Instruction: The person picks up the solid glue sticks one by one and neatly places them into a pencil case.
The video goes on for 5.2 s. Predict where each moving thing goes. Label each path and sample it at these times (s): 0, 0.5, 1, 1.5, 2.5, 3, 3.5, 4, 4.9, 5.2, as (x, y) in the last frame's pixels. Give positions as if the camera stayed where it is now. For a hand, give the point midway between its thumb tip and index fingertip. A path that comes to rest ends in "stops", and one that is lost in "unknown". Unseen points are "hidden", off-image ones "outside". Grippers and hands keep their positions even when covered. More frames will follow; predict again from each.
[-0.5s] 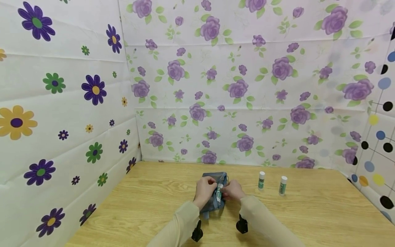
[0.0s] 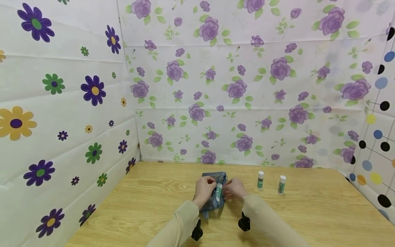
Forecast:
right hand: (221, 185) (226, 183) (231, 183) (238, 176) (257, 167) (267, 163) (277, 163) (281, 164) (283, 170) (281, 172)

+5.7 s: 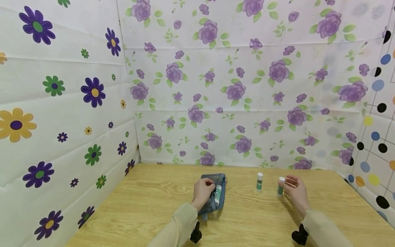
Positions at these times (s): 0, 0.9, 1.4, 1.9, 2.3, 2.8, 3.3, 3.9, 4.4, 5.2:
green and white glue stick: (281, 187) (280, 187) (280, 186) (279, 184) (276, 183) (272, 181) (269, 180) (260, 180) (252, 180) (242, 180)
right hand: (279, 176) (275, 180) (275, 179) (275, 177) (273, 177) (269, 175) (265, 174) (255, 174) (248, 174) (238, 174)

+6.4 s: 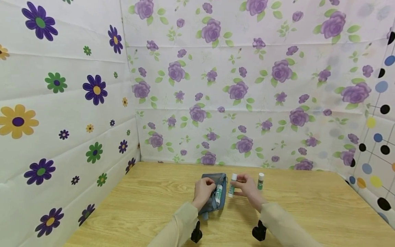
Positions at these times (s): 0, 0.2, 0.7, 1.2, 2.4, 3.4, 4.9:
green and white glue stick: (233, 185) (231, 187) (226, 191) (225, 193) (223, 195) (219, 195) (217, 195)
right hand: (230, 178) (228, 180) (224, 184) (222, 186) (221, 189) (219, 194) (228, 187)

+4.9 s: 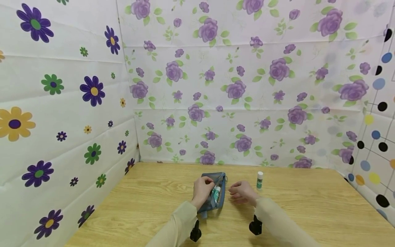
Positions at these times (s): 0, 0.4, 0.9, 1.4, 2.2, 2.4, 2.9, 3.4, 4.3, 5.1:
right hand: (227, 187) (232, 186) (242, 185) (251, 184) (262, 178) (262, 175) (261, 171) (258, 171) (254, 174) (254, 175)

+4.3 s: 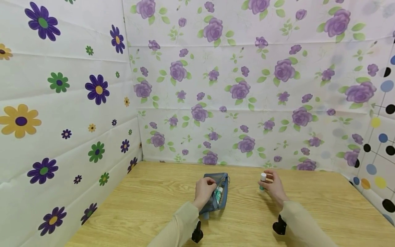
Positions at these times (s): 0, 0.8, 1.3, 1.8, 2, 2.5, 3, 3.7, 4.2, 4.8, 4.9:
green and white glue stick: (262, 181) (262, 181) (259, 180) (258, 180) (257, 180) (256, 180) (253, 181) (247, 182) (242, 186) (235, 189) (234, 189)
right hand: (258, 175) (257, 176) (255, 175) (254, 173) (253, 174) (252, 174) (249, 174) (244, 174) (239, 177) (232, 181) (230, 182)

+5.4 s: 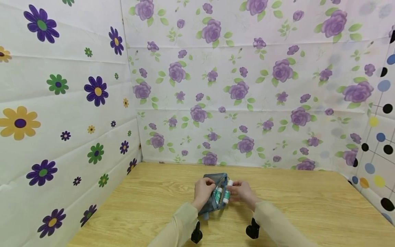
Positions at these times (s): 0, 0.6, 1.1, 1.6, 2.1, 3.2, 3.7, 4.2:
green and white glue stick: (228, 192) (224, 194) (223, 196) (223, 196) (222, 197) (219, 195) stops
right hand: (225, 184) (221, 187) (220, 189) (220, 190) (220, 191) (219, 193) (219, 192) (226, 190)

